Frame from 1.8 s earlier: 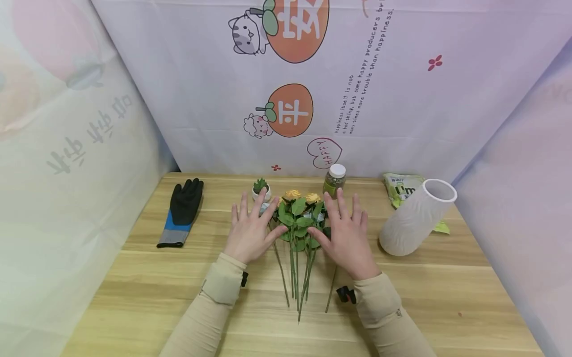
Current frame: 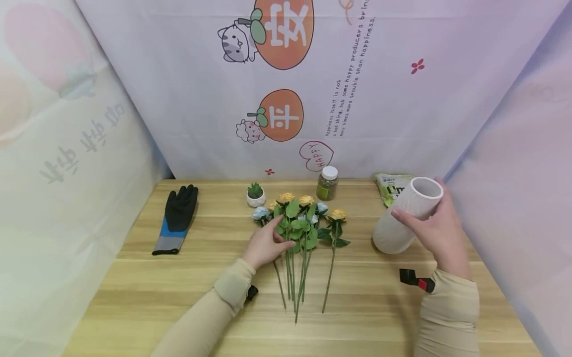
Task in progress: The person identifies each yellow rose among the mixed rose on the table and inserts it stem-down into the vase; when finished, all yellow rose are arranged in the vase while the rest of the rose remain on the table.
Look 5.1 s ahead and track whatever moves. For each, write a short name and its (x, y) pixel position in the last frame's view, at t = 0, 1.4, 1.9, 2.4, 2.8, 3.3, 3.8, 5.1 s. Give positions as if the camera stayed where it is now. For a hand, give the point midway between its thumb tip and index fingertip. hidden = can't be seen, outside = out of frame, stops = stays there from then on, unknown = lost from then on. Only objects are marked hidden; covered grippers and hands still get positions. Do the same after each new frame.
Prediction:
yellow rose: (290, 234) (293, 234) (291, 230) (298, 217) (323, 180) (372, 120) (425, 92) (422, 144)
left hand: (294, 228) (296, 233) (296, 234) (306, 218) (332, 181) (382, 133) (432, 110) (429, 154)

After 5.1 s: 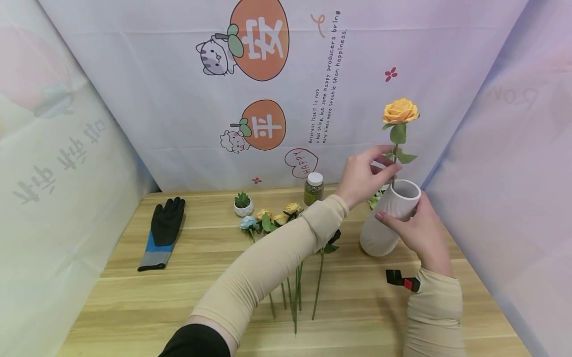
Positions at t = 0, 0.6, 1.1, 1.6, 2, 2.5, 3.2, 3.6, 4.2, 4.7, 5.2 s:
yellow rose: (396, 147) (397, 159) (398, 162) (403, 181) stops
light blue rose: (259, 248) (259, 248) (259, 248) (259, 248) (259, 248) (259, 248) (259, 248) (259, 248) (259, 248) (253, 263) (257, 261)
left hand: (405, 157) (404, 174) (401, 176) (389, 179) (367, 182) (320, 195) (280, 224) (272, 237) (270, 246) (275, 243) (279, 241)

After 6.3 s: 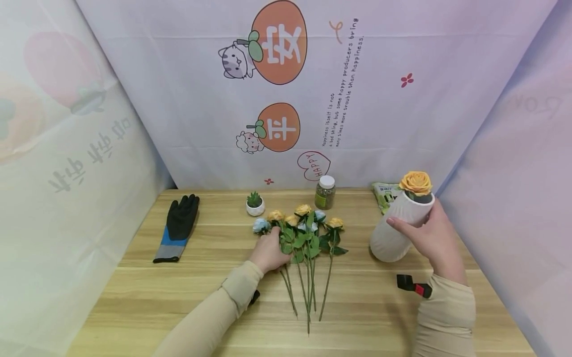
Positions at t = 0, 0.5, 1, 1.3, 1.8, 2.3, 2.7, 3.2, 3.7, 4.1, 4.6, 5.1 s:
yellow rose: (282, 250) (281, 250) (280, 250) (279, 250) (278, 250) (279, 250) (280, 245) (299, 209) (338, 169) (378, 144) (394, 133) (397, 124)
left hand: (292, 242) (290, 242) (291, 244) (289, 243) (283, 244) (283, 249) (286, 245) (306, 208) (347, 175) (386, 152) (406, 138) (408, 133)

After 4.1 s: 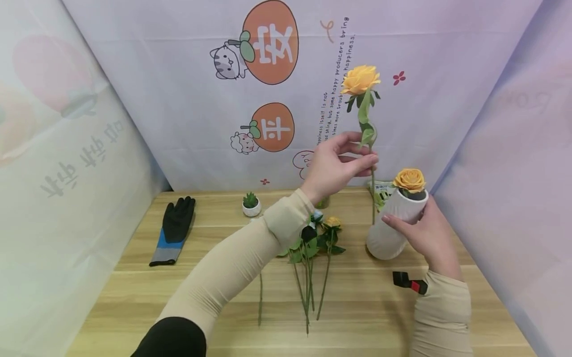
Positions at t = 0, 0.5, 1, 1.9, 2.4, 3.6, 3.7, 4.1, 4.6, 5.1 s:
yellow rose: (370, 142) (385, 131) (389, 122) (389, 144) (390, 159) (398, 167) stops
left hand: (378, 150) (398, 136) (400, 130) (403, 157) (406, 178) (404, 184) (402, 185) (385, 193) (343, 211) (310, 242)

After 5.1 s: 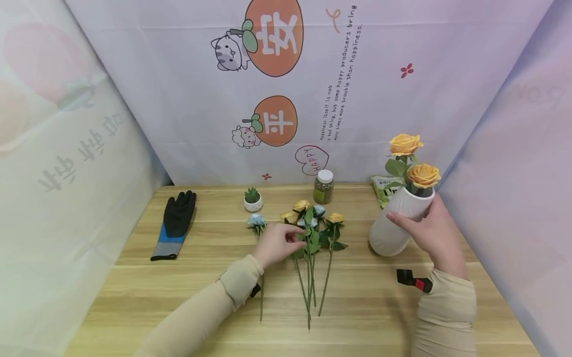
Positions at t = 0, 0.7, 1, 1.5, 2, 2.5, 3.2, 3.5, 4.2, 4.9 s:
yellow rose: (293, 251) (293, 250) (293, 251) (289, 251) (287, 252) (287, 249) (298, 228) (323, 200) (400, 139) (405, 128)
left hand: (312, 239) (306, 252) (306, 253) (299, 250) (295, 251) (294, 246) (306, 221) (328, 195) (406, 141) (416, 130)

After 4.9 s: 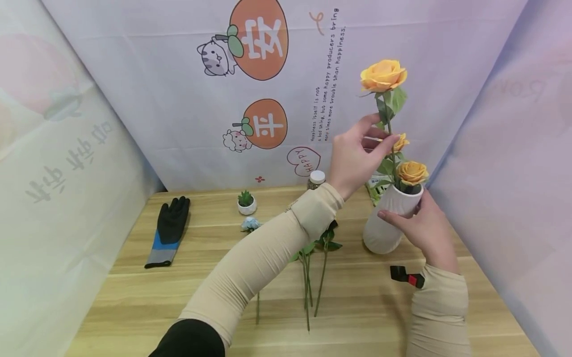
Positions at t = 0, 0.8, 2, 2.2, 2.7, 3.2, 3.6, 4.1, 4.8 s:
yellow rose: (390, 127) (391, 150) (395, 167) stops
left hand: (399, 128) (401, 156) (405, 182) (403, 182) (393, 179) (345, 195) (312, 210) (304, 234) (307, 246)

